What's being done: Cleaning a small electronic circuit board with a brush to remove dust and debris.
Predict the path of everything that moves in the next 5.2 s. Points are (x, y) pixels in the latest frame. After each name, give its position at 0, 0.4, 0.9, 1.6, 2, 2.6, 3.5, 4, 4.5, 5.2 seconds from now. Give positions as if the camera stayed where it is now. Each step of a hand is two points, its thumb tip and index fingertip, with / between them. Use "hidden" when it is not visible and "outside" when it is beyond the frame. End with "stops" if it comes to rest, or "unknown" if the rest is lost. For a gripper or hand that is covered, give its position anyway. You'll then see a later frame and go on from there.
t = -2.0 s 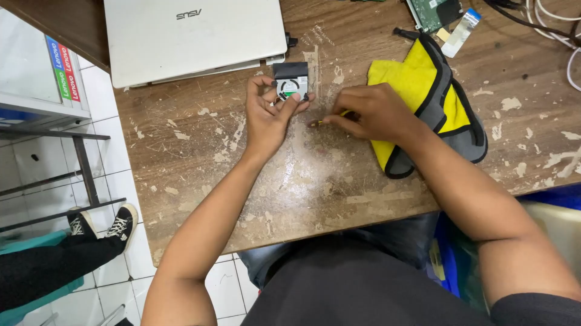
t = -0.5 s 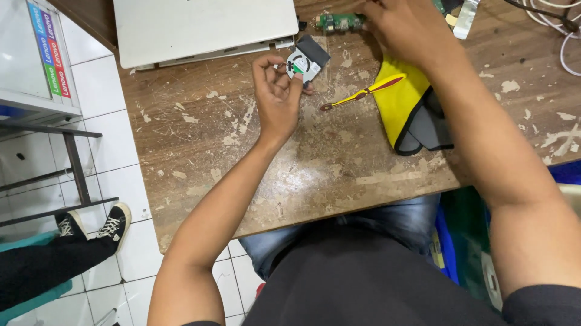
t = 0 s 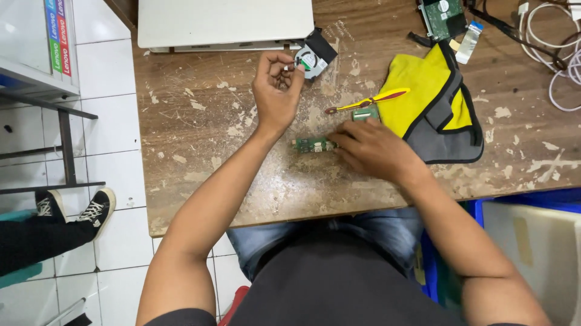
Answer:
small laptop cooling fan: (314, 55) (268, 25) (262, 4) stops
yellow and red brush: (368, 101) (368, 101) (368, 101) (368, 101) (365, 89) (357, 71) (372, 72) (379, 70) (377, 67) (377, 77)
L-shaped green circuit board: (334, 141) (324, 145) (317, 145) (319, 123) (333, 113) (328, 114) (328, 108) (331, 114) (328, 110) (318, 102)
left hand: (302, 68)/(292, 60) (276, 49)/(264, 40) (291, 66)/(283, 56) (316, 93)/(318, 93) (339, 131)/(330, 102) (326, 132)/(317, 117) (320, 127)/(334, 89) (331, 136)/(353, 79) (334, 123)/(345, 85) (326, 118)/(331, 83)
right hand: (336, 153)/(329, 136) (327, 154)/(320, 138) (320, 155)/(316, 140) (327, 121)/(329, 111) (350, 93)/(352, 84) (358, 74)/(355, 73) (354, 76)/(350, 81) (356, 86)/(352, 84) (355, 86)/(353, 81) (357, 73)/(356, 78)

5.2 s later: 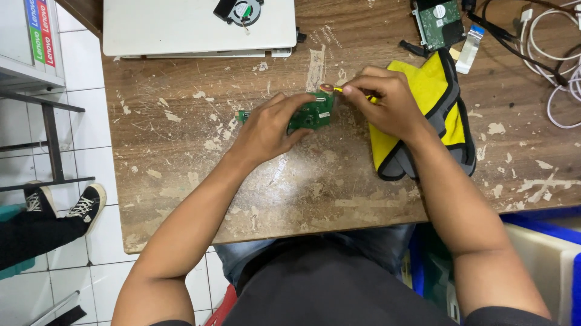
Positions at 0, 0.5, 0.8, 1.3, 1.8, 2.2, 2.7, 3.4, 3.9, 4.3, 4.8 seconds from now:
yellow and red brush: (361, 95) (353, 98) (338, 103) (342, 102) (355, 95) (337, 100) (335, 99) (357, 94) (353, 98) (339, 100) (339, 102)
left hand: (309, 133)/(314, 99) (307, 131)/(309, 88) (309, 136)/(317, 94) (312, 134)/(317, 89) (316, 131)/(313, 84) (311, 135)/(315, 88) (312, 133)/(315, 85) (317, 128)/(305, 76) (310, 122)/(296, 66) (313, 130)/(306, 75) (314, 131)/(310, 78)
right hand: (341, 89)/(340, 95) (340, 95)/(354, 100) (334, 101)/(347, 107) (340, 99)/(354, 104) (341, 94)/(360, 96) (337, 98)/(352, 106) (336, 98)/(348, 105) (343, 94)/(360, 96) (346, 97)/(359, 102) (338, 100)/(351, 106) (335, 101)/(348, 107)

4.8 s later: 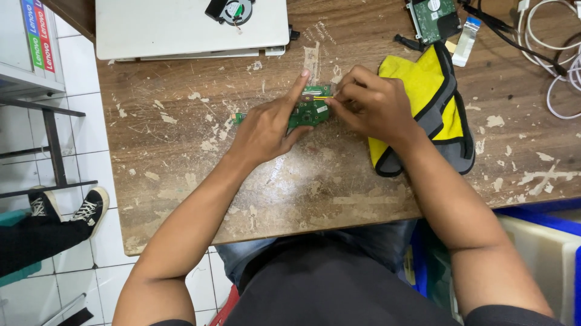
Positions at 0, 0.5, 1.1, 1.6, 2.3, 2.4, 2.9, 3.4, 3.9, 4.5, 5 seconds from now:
yellow and red brush: (334, 99) (330, 100) (335, 96) (332, 100) (363, 89) (361, 90) (356, 100) (357, 102) (339, 106) (341, 114) (338, 125)
L-shaped green circuit board: (300, 112) (298, 116) (296, 113) (300, 117) (300, 114) (300, 115) (308, 124) (312, 127) (323, 136) (323, 134) (306, 123)
left hand: (310, 129)/(304, 76) (308, 134)/(308, 78) (308, 132)/(306, 73) (309, 135)/(311, 81) (315, 132)/(307, 81) (314, 132)/(308, 82) (314, 140)/(322, 95) (318, 146)/(327, 100) (322, 160)/(334, 114) (309, 149)/(319, 125) (302, 121)/(312, 121)
right hand: (330, 97)/(343, 103) (329, 99)/(343, 104) (337, 96)/(350, 101) (330, 98)/(345, 104) (346, 90)/(362, 89) (345, 91)/(359, 92) (336, 98)/(350, 102) (332, 100)/(345, 105) (339, 104)/(348, 111) (342, 110)/(347, 115) (336, 123)/(336, 124)

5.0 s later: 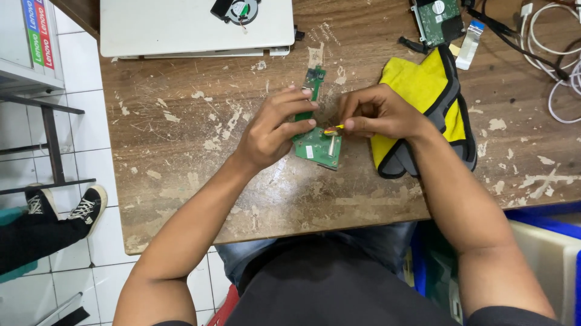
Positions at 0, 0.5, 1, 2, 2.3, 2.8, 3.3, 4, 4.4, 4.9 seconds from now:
yellow and red brush: (342, 127) (342, 127) (338, 128) (339, 124) (336, 118) (339, 119) (340, 125) (366, 84) (361, 91) (359, 94)
L-shaped green circuit board: (310, 125) (312, 118) (306, 111) (302, 106) (302, 103) (301, 103) (302, 103) (280, 91) stops
left hand: (307, 123)/(316, 123) (310, 125)/(314, 127) (306, 120)/(307, 120) (302, 113)/(304, 114) (299, 108)/(302, 109) (297, 107)/(302, 109) (299, 107)/(303, 111) (285, 94)/(275, 87) (298, 100)/(278, 63) (297, 103)/(289, 67)
right hand: (340, 125)/(340, 127) (340, 125)/(344, 123) (339, 128)/(344, 126) (338, 124)/(347, 124) (338, 118)/(348, 120) (340, 120)/(351, 123) (341, 125)/(349, 126) (339, 101)/(341, 85) (332, 107)/(341, 95) (330, 111)/(338, 100)

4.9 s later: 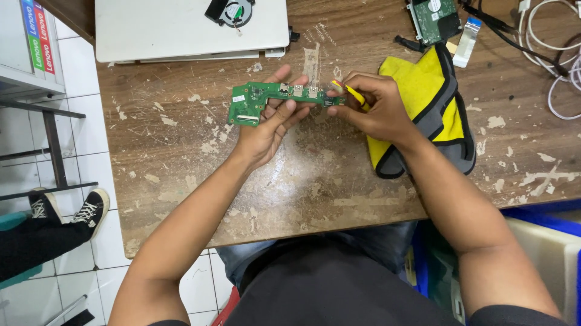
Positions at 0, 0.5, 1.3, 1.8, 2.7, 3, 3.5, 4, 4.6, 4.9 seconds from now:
yellow and red brush: (355, 94) (346, 101) (323, 107) (344, 93) (325, 103) (323, 105) (352, 92) (340, 107) (317, 119) (317, 121)
L-shaped green circuit board: (274, 92) (265, 106) (260, 102) (265, 103) (264, 99) (263, 100) (267, 99) (271, 102) (284, 106) (287, 109)
left hand: (294, 104)/(285, 68) (304, 117)/(302, 100) (297, 109)/(295, 94) (303, 108)/(301, 92) (301, 109)/(301, 94) (297, 112)/(299, 98) (306, 111)/(306, 93) (313, 123)/(317, 98) (318, 137)/(324, 132) (321, 145)/(321, 147)
right hand: (327, 111)/(335, 100) (318, 116)/(322, 98) (324, 104)/(334, 112) (333, 94)/(338, 94) (327, 101)/(327, 104) (325, 103)/(327, 108) (336, 89)/(338, 90) (325, 104)/(334, 106) (319, 114)/(333, 118) (318, 116)/(332, 120)

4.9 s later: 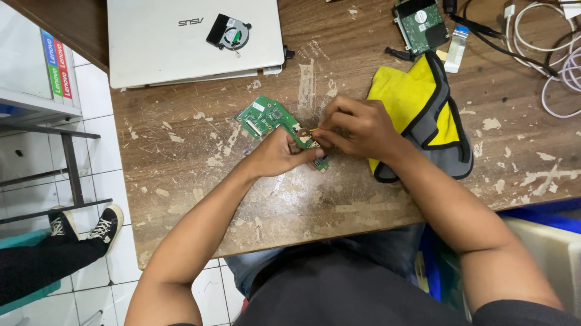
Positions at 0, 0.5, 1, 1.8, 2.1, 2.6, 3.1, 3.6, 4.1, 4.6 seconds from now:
left hand: (319, 153)/(319, 156) (322, 160)/(307, 172) (325, 165)/(311, 174) (324, 161)/(316, 166) (323, 166)/(313, 168) (325, 162)/(312, 167) (315, 160)/(317, 152) (308, 145)/(298, 155) (294, 117)/(320, 127) (293, 118)/(311, 150)
right hand: (314, 127)/(327, 130) (312, 134)/(326, 137) (313, 139)/(326, 140) (312, 141)/(324, 142) (313, 140)/(327, 142) (318, 132)/(332, 134) stops

